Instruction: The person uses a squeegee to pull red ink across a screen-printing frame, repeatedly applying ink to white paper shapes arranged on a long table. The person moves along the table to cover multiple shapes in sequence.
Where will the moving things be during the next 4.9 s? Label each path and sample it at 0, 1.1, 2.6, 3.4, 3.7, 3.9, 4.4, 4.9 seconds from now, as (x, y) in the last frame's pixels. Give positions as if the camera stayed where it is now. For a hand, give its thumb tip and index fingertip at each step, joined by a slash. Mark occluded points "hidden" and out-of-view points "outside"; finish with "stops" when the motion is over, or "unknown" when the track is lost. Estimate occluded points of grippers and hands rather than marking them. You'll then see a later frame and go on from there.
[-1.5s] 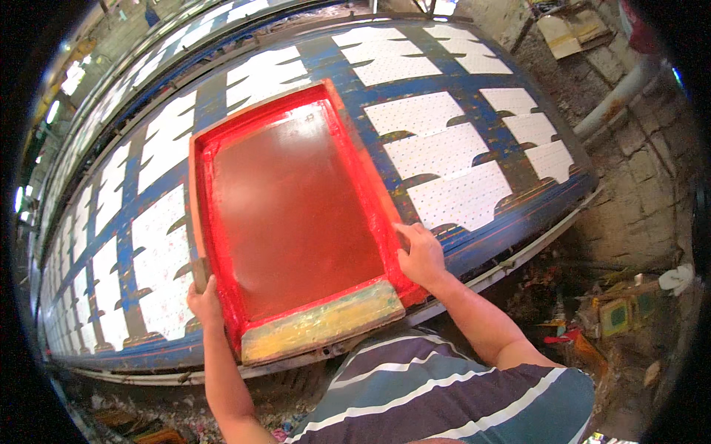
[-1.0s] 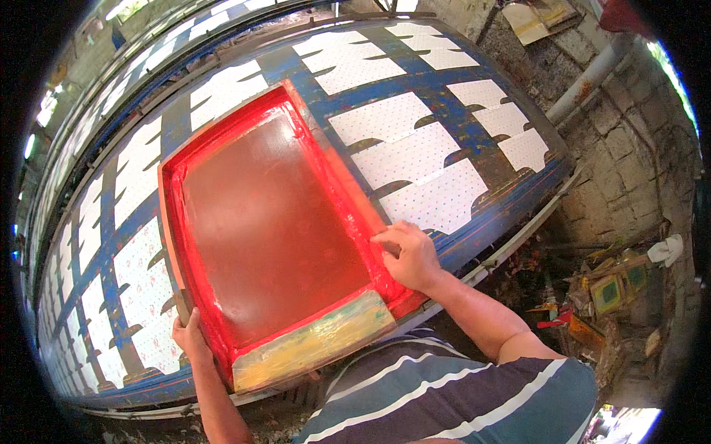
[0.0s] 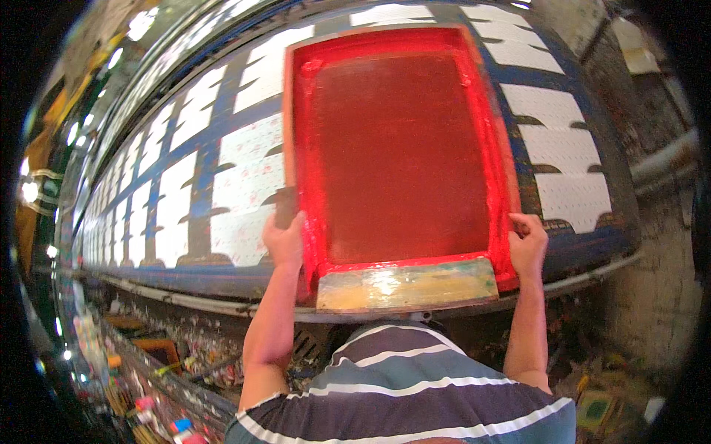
red screen-printing frame: (397, 159) (399, 166) (408, 169) (407, 173) (411, 177) (415, 178) (412, 164) (420, 169)
wooden squeegee: (407, 286) (420, 265) (399, 66) (414, 148) (426, 227) (428, 265) (423, 285) (419, 283)
left hand: (300, 214)/(291, 210) (323, 198)/(310, 194) (295, 218)/(298, 212) (298, 205)/(300, 201) (304, 197)/(306, 193) (307, 194)/(301, 190) (310, 200)/(303, 201) (305, 207)/(299, 209)
right hand: (514, 233)/(512, 217) (435, 275)/(420, 259) (407, 68)/(393, 64) (427, 153)/(412, 147) (441, 232)/(423, 223) (430, 275)/(423, 261) (450, 288)/(454, 270) (508, 235)/(514, 207)

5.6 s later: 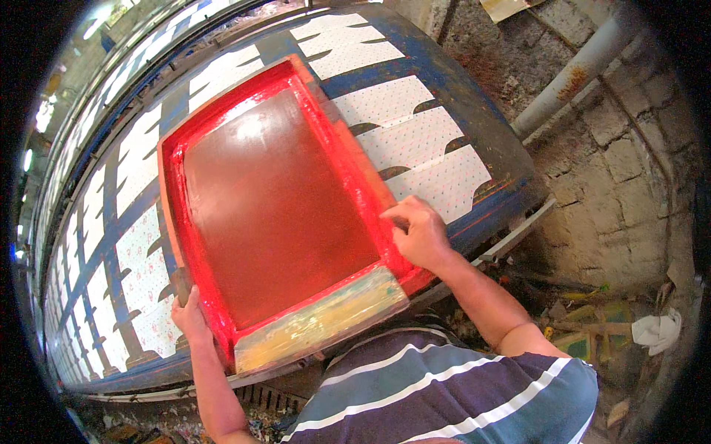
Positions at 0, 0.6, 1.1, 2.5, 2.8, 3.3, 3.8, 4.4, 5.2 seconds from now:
red screen-printing frame: (272, 211) (403, 150) (416, 147) (418, 156) (417, 156) (403, 149) (404, 149) (413, 155) (408, 146)
wooden squeegee: (322, 322) (451, 255) (457, 245) (453, 215) (416, 153) (368, 78) (362, 62) (421, 151) (468, 236)
left hand: (194, 286)/(190, 284) (317, 227)/(305, 230) (343, 215)/(326, 218) (336, 204)/(324, 203) (334, 213)/(322, 211) (334, 227)/(322, 225) (337, 230)/(325, 227) (331, 212)/(319, 213) (340, 206)/(321, 212)
right hand: (399, 228)/(387, 217) (502, 180)/(496, 168) (506, 173)/(501, 162) (467, 216)/(449, 209) (427, 153)/(410, 147) (375, 77)/(356, 76) (369, 66)/(356, 63) (434, 151)/(420, 149) (483, 252)/(474, 231)

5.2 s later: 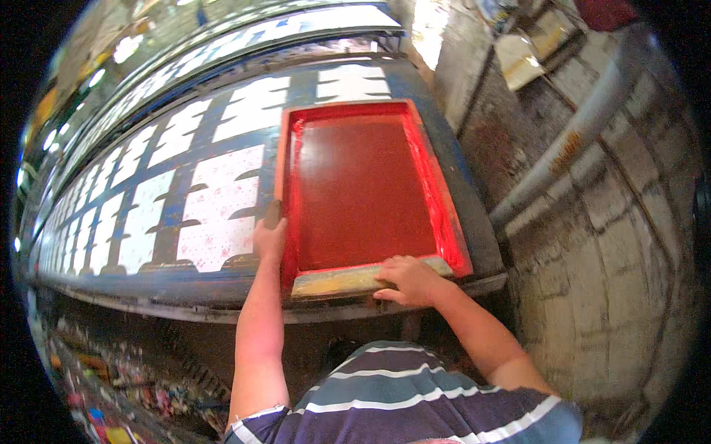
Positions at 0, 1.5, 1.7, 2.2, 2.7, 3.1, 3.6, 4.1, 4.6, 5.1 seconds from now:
red screen-printing frame: (364, 189) (385, 181) (414, 182) (425, 247) (410, 290) (443, 289) (412, 273) (401, 215) (389, 126) (375, 92)
wooden squeegee: (372, 276) (404, 280) (450, 282) (496, 318) (507, 297) (522, 256) (505, 247) (492, 206) (471, 137) (450, 115)
left hand: (287, 219)/(274, 220) (292, 232)/(281, 229) (325, 253)/(310, 248) (368, 382)/(351, 381) (437, 422)/(420, 432) (514, 395)/(503, 415) (478, 377)/(468, 398) (472, 330)/(462, 351) (446, 217)/(434, 228) (397, 170)/(380, 176)
right hand: (381, 296)/(384, 276) (505, 200)/(484, 196) (520, 196)/(500, 193) (510, 205)/(491, 205) (462, 193)/(443, 202) (447, 178)/(433, 191) (437, 163)/(422, 175) (428, 135)/(413, 145) (421, 89)/(410, 96) (419, 68)/(409, 71)

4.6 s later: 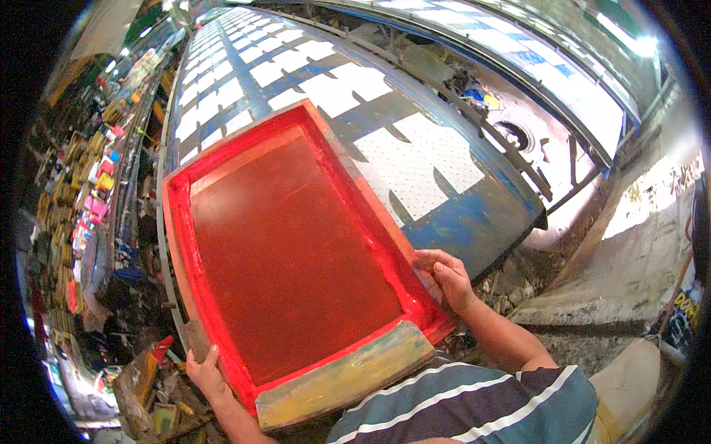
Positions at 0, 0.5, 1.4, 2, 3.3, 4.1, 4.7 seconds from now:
red screen-printing frame: (289, 258) (353, 205) (550, 119) (586, 105) (615, 101) (622, 93) (612, 85)
wooden squeegee: (347, 377) (390, 336) (569, 209) (603, 165) (632, 135) (635, 122) (628, 113)
left hand: (211, 347)/(200, 337) (245, 289)/(235, 275) (459, 144)/(456, 137) (531, 105)/(525, 101) (592, 104)/(586, 100) (606, 100)/(603, 96) (613, 105)/(610, 103)
right hand: (432, 266)/(415, 254) (488, 238)/(475, 225) (610, 164)/(602, 155) (629, 144)/(622, 139) (642, 126)/(638, 123) (643, 112)/(639, 110) (625, 93)/(621, 90)

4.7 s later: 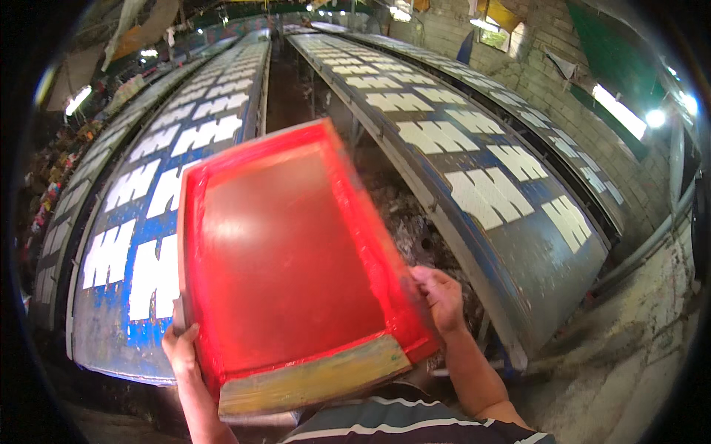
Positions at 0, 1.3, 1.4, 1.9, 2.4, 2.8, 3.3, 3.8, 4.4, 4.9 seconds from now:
red screen-printing frame: (289, 261) (161, 323) (161, 307) (176, 269) (180, 265) (188, 278) (187, 279) (187, 282) (184, 277) (181, 286)
wooden squeegee: (317, 377) (252, 320) (248, 304) (251, 264) (250, 260) (240, 256) (232, 258) (247, 254) (171, 275) (125, 281)
left hand: (195, 330)/(188, 320) (223, 442)/outside (213, 419)/(204, 425) (210, 362)/(203, 369) (206, 348)/(203, 356) (202, 345)/(203, 358) (189, 346)/(191, 359) (190, 348)/(189, 356) (200, 355)/(198, 363) (209, 364)/(212, 362)
right hand: (427, 281)/(413, 269) (199, 234)/(188, 242) (200, 227)/(190, 234) (218, 200)/(210, 206) (231, 212)/(216, 210) (245, 234)/(234, 243) (237, 250)/(230, 262) (247, 243)/(239, 258) (172, 272)/(166, 283) (125, 279)/(120, 290)

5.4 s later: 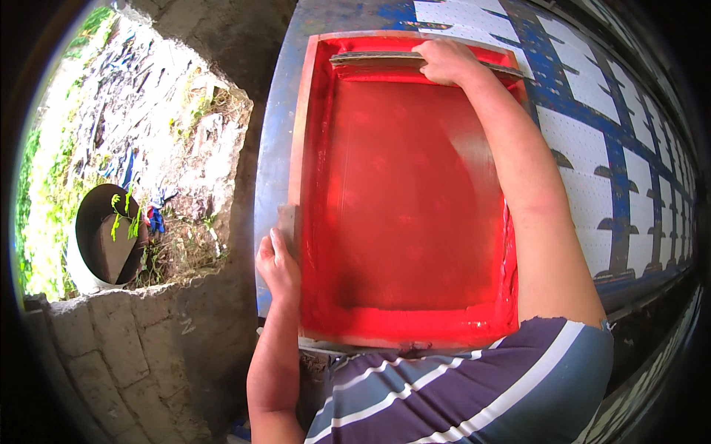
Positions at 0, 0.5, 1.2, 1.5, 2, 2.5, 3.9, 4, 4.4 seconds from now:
red screen-printing frame: (411, 189) (415, 199) (422, 193) (409, 179) (430, 201) (444, 203) (586, 217) (567, 208) (581, 216)
wooden squeegee: (431, 60) (430, 190) (414, 332) (397, 291) (411, 320) (420, 330) (567, 310) (570, 312) (574, 303)
left hand: (273, 228)/(282, 251) (281, 215)/(290, 229) (306, 211)/(286, 207) (292, 210)/(279, 204) (290, 219)/(282, 214) (289, 223)/(281, 217) (504, 233)/(484, 231) (506, 232)/(482, 230) (516, 224)/(491, 217)
right hand: (435, 66)/(418, 59) (434, 194)/(422, 185) (386, 345)/(403, 319) (479, 327)/(488, 310) (511, 287)/(525, 262) (531, 293)/(535, 278) (617, 279)/(622, 267) (612, 297)/(619, 285) (589, 312)/(583, 304)

